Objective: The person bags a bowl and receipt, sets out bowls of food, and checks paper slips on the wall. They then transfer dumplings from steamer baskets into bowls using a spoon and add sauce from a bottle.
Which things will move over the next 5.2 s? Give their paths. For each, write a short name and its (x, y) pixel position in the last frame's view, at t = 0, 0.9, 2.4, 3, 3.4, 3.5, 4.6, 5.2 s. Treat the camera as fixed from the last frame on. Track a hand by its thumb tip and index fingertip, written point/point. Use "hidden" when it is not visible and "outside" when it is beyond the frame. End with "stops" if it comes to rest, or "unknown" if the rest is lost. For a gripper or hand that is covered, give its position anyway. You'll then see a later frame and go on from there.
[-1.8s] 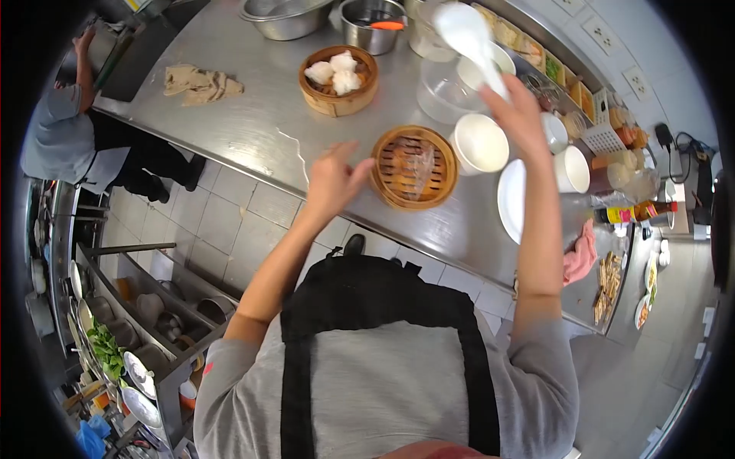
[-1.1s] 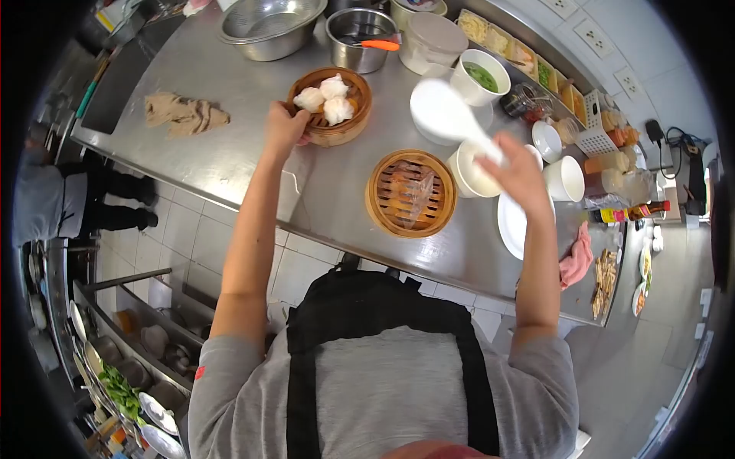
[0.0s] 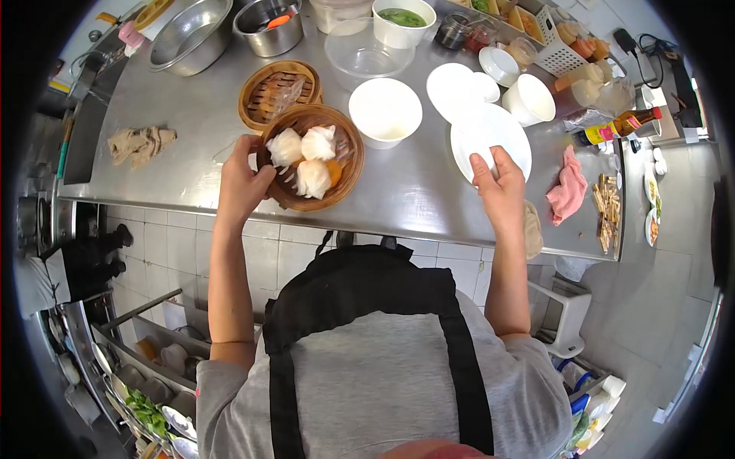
white plastic paddle spoon: (462, 106) (543, 167) (396, 135) (369, 124) (364, 124) (363, 122) (360, 129) (360, 166)
dark bamboo steamer basket: (310, 157) (344, 167) (331, 161) (346, 159) (347, 158) (346, 158) (332, 155) (334, 154)
white paper bowl: (385, 112) (453, 90) (424, 106) stops
bunch of white dumplings: (305, 156) (338, 157) (338, 157) (338, 157) (342, 150) (341, 150) (325, 158) (320, 156)
left hand: (268, 166)/(263, 144) (423, 133)/(430, 125) (299, 168)/(291, 145) (347, 150)/(340, 114) (340, 155)/(332, 114) (339, 156)/(331, 113) (329, 200)/(274, 163) (327, 202)/(273, 155)
right hand: (473, 155)/(477, 162) (538, 206)/(536, 208) (441, 135)/(429, 118) (363, 88)/(368, 85) (370, 91)/(362, 86) (372, 87)/(370, 81) (382, 102)/(366, 95) (391, 175)/(390, 162)

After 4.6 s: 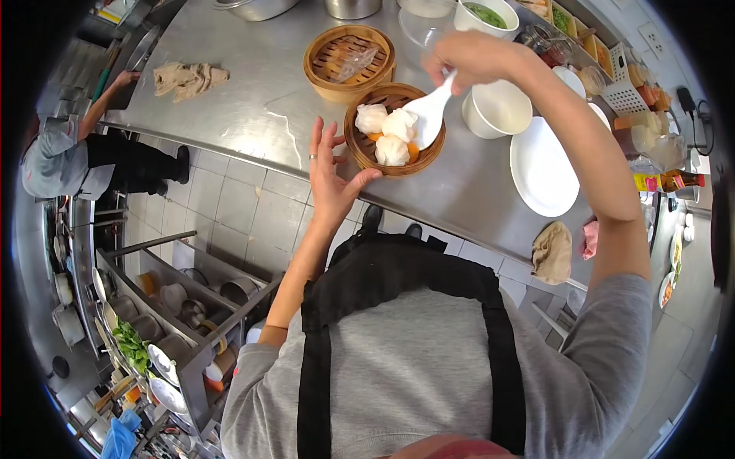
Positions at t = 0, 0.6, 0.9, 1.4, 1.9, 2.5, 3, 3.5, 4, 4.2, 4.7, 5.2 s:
white plastic paddle spoon: (431, 111) (425, 149) (424, 142) (417, 141) (434, 141) (534, 133) (533, 125) (538, 109) (543, 90) (557, 102) (493, 81) (455, 85)
dark bamboo steamer basket: (394, 130) (395, 129) (395, 130) (396, 129) (401, 136) (401, 136) (401, 136) (401, 136) (401, 136) (401, 136) (401, 136) (384, 102)
bunch of white dumplings: (388, 131) (385, 128) (386, 125) (385, 127) (404, 122) (508, 100) (502, 102) (494, 95) stops
clear plastic steamer liner: hidden hidden hidden hidden hidden (485, 112) (493, 92) (483, 86) (499, 80) (473, 46) (348, 58) hidden
left hand: (382, 174)/(334, 122) (379, 176)/(335, 115) (374, 172)/(336, 110) (367, 171)/(338, 110) (351, 157)/(340, 113) (481, 99)/(477, 99) (482, 95)/(476, 89) (470, 91)/(466, 84) (486, 73)/(482, 64) (448, 22)/(438, 17) (313, 46)/(328, 18) (369, 166)/(345, 112)
right hand: (460, 91)/(444, 79) (453, 165)/(454, 152) (448, 155)/(449, 146) (431, 154)/(431, 141) (450, 158)/(447, 142) (546, 159)/(548, 146) (548, 143)/(549, 138) (551, 99)/(547, 96) (575, 108)/(570, 104) (588, 125)/(589, 116) (530, 131)/(535, 114) (452, 139)/(441, 113)

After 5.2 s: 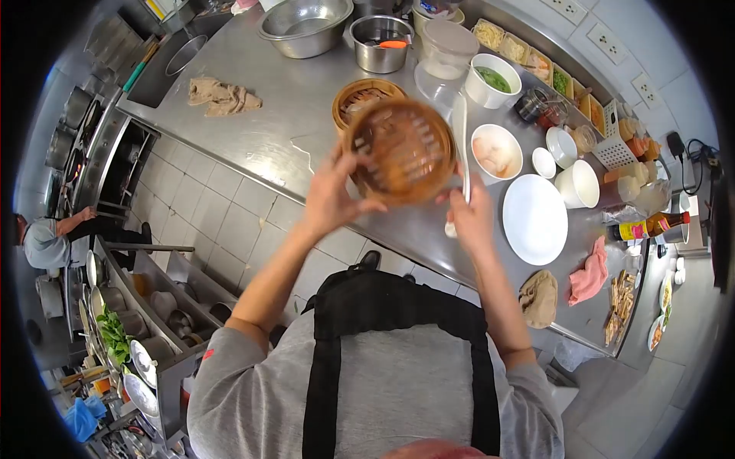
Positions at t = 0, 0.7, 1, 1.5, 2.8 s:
white plastic paddle spoon: (461, 143) (380, 33) (408, 37) stops
dark bamboo steamer basket: (400, 153) (370, 89) (365, 85) stops
white paper bowl: (495, 154) (495, 154) (495, 154) (498, 156) (606, 160)
bunch of white dumplings: (494, 154) (494, 154) (494, 154) (492, 156) (600, 156)
squeeze bottle of brown sauce: (618, 192) (618, 192) (618, 192) (619, 194) (633, 178)
left hand: (382, 206)/(368, 157) (370, 139)/(371, 102) (403, 147)/(410, 118) (478, 151)/(472, 156) (594, 140)/(590, 144)
right hand: (453, 190)/(446, 167) (402, 32)/(405, 20) (527, 89)/(530, 83) (604, 195)/(621, 198) (625, 194)/(640, 170)

